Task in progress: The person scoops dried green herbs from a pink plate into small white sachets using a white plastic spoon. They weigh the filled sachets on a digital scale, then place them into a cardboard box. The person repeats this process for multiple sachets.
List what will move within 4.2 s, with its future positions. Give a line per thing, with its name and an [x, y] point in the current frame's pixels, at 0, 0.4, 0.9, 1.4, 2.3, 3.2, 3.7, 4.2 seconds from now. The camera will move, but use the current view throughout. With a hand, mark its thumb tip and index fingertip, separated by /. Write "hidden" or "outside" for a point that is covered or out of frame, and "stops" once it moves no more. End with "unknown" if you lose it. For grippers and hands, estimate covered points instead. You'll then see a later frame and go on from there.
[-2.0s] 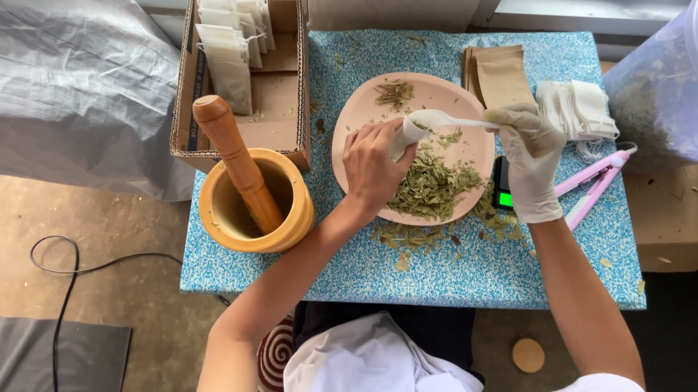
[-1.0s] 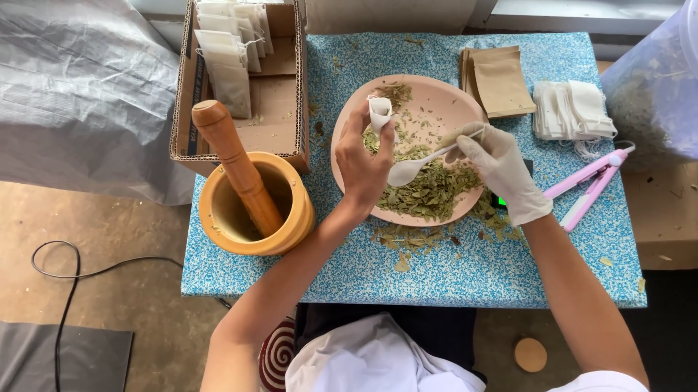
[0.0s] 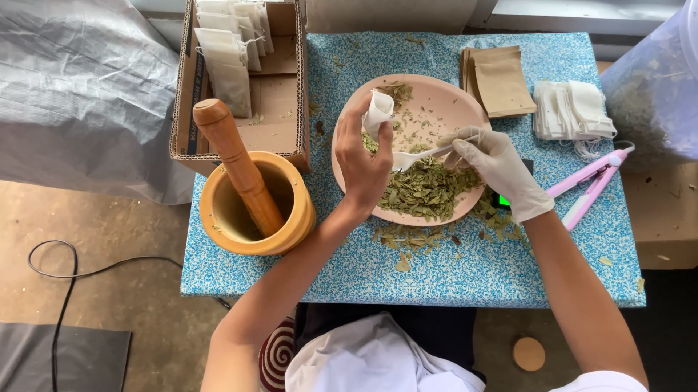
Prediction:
white plastic spoon: [430, 154] [457, 151] [476, 132] [485, 134] [457, 134] [483, 122] [485, 122] [467, 134]
small white sachet: [377, 111] [378, 113] [380, 116] [383, 114] [385, 116] [400, 127] [411, 139] [414, 142]
left hand: [385, 124]/[373, 99] [388, 126]/[372, 100] [390, 126]/[375, 100] [393, 126]/[377, 102] [395, 128]/[380, 103] [406, 138]/[395, 111] [416, 154]/[409, 125] [414, 156]/[410, 128]
right hand: [452, 142]/[446, 144] [482, 125]/[471, 131] [507, 117]/[491, 121] [518, 119]/[502, 124] [483, 124]/[472, 124] [518, 111]/[504, 115] [525, 110]/[507, 117] [480, 122]/[485, 122]

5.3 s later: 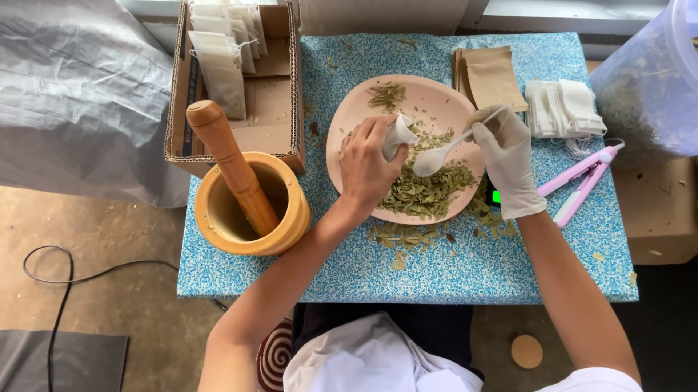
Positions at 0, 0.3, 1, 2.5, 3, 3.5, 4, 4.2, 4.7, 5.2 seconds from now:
white plastic spoon: [456, 142] [487, 134] [446, 140] [482, 113] [449, 139] [469, 131] [447, 143] [457, 141] stops
small white sachet: [397, 135] [399, 135] [398, 133] [403, 138] [404, 140] [414, 144] [413, 150] [422, 149] [416, 148] [422, 151]
left hand: [404, 148]/[396, 120] [405, 148]/[397, 120] [404, 147]/[396, 119] [408, 152]/[401, 124] [409, 153]/[401, 125] [425, 157]/[412, 133] [410, 134]/[414, 135] [413, 137]/[415, 138] [408, 133]/[409, 136] [414, 141]/[415, 143]
right hand: [475, 124]/[471, 122] [509, 114]/[505, 110] [470, 125]/[468, 121] [510, 105]/[508, 104] [460, 144]/[461, 139] [500, 127]/[486, 127] [472, 135]/[460, 138] [488, 133]/[475, 135] [473, 130]/[465, 134] [477, 131]/[465, 134]

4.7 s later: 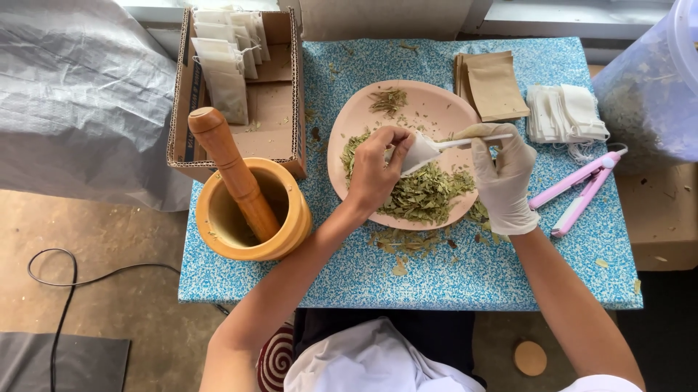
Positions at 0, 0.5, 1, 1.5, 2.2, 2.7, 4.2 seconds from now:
white plastic spoon: [456, 143] [458, 143] [483, 120] [449, 140] stops
small white sachet: [418, 152] [423, 155] [409, 139] [401, 131] [443, 134] [439, 132] [433, 147]
left hand: [410, 138]/[411, 141] [415, 146]/[416, 148] [398, 132]/[399, 129] [378, 122]/[385, 116] [423, 147]/[425, 140] [419, 147]/[423, 141] [439, 167]/[422, 136]
right hand: [474, 135]/[466, 139] [478, 136]/[466, 139] [527, 114]/[522, 110] [474, 125]/[488, 111] [453, 139]/[462, 131] [449, 140]/[457, 129] [447, 145]/[452, 139]

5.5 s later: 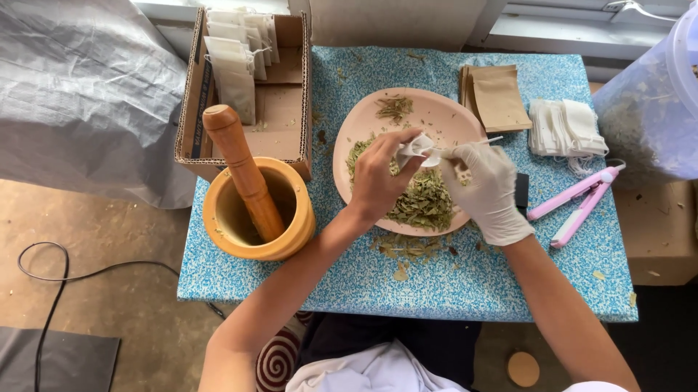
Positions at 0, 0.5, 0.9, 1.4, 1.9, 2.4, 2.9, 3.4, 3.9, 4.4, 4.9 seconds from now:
white plastic spoon: [460, 147] [451, 137] [466, 109] [484, 123] [460, 145] [461, 123] [448, 144] [483, 127] [476, 132] [454, 153] [469, 131]
small white sachet: [418, 151] [377, 144] [381, 143] [382, 144] [392, 151] [394, 148] [395, 150] [402, 155] [402, 157] [405, 158] [391, 138]
left hand: [426, 156]/[420, 130] [395, 146]/[378, 128] [395, 146]/[377, 132] [398, 148]/[380, 134] [410, 156]/[392, 136] [409, 158]/[393, 135] [409, 159]/[393, 135] [416, 167]/[403, 139] [417, 169]/[405, 140] [414, 172]/[406, 139] [401, 150]/[386, 129]
right hand: [445, 155]/[443, 151] [468, 141]/[473, 145] [485, 139]/[474, 138] [510, 125]/[501, 137] [481, 134]/[469, 143] [486, 127]/[472, 129] [471, 138]/[458, 144] [518, 121]/[501, 128] [500, 133]/[488, 138] [468, 187]/[460, 176] [492, 145]/[474, 143]

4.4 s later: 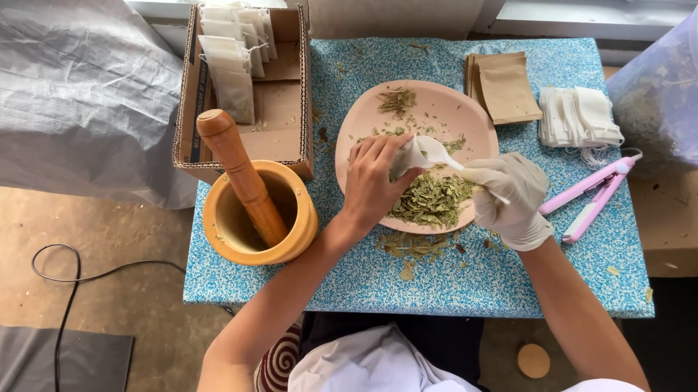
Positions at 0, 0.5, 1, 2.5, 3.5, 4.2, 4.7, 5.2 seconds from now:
white plastic spoon: [458, 168] [471, 145] [446, 153] [458, 159] [453, 150] [456, 158] [493, 127] [488, 141]
small white sachet: [409, 157] [393, 137] [378, 128] [380, 132] [386, 136] [388, 137] [404, 150] [403, 152]
left hand: [419, 171]/[410, 138] [405, 150]/[388, 128] [394, 139]/[370, 120] [394, 139]/[372, 119] [398, 143]/[379, 124] [400, 146]/[382, 123] [415, 164]/[403, 132] [418, 162]/[404, 133]
right hand: [475, 187]/[466, 176] [500, 142]/[481, 141] [468, 144]/[455, 144] [477, 144]/[464, 146] [481, 138]/[469, 139] [472, 141]/[462, 143] [526, 117]/[512, 120] [512, 142]/[502, 137]

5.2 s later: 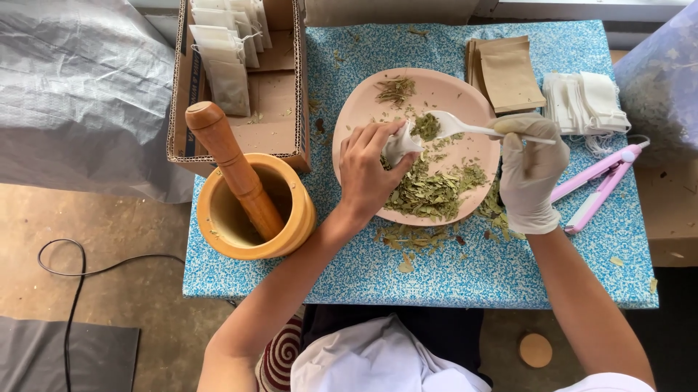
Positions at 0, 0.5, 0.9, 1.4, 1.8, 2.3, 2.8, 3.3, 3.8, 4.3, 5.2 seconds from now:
white plastic spoon: [484, 131] [485, 121] [463, 130] [408, 164] stops
small white sachet: [401, 143] [399, 144] [401, 132] [391, 141] [438, 144] [491, 127] [503, 132] [503, 134] [505, 134] [519, 131] [516, 133]
left hand: [416, 153]/[402, 123] [414, 154]/[401, 124] [412, 142]/[406, 119] [379, 132]/[405, 115] [432, 139]/[460, 107] [490, 123]/[514, 102] [505, 116]/[518, 106] [499, 122]/[517, 105] [498, 124]/[520, 110] [501, 125]/[508, 106] [510, 153]/[508, 141]
right hand: [512, 131]/[502, 126] [521, 117]/[502, 116] [485, 116]/[487, 107] [453, 136]/[456, 127] [451, 145]/[453, 134] [499, 123]/[513, 114] [506, 118]/[518, 115] [509, 122]/[517, 125] [506, 126]/[510, 133] [524, 117]/[527, 123] [538, 121]/[549, 119]

